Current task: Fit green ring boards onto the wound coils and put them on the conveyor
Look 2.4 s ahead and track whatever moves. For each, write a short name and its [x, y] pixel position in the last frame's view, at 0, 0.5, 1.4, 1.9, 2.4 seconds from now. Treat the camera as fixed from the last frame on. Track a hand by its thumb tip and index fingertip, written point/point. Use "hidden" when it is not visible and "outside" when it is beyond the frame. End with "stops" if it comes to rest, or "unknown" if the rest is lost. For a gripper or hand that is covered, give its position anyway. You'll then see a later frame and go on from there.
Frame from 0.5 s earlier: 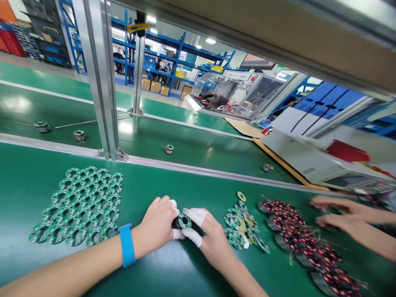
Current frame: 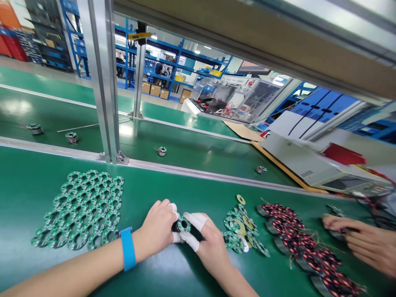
right hand: [183, 230]/[183, 215] [182, 231]/[183, 216] [185, 229]/[180, 218] [183, 230]/[179, 223] [183, 231]/[178, 223]

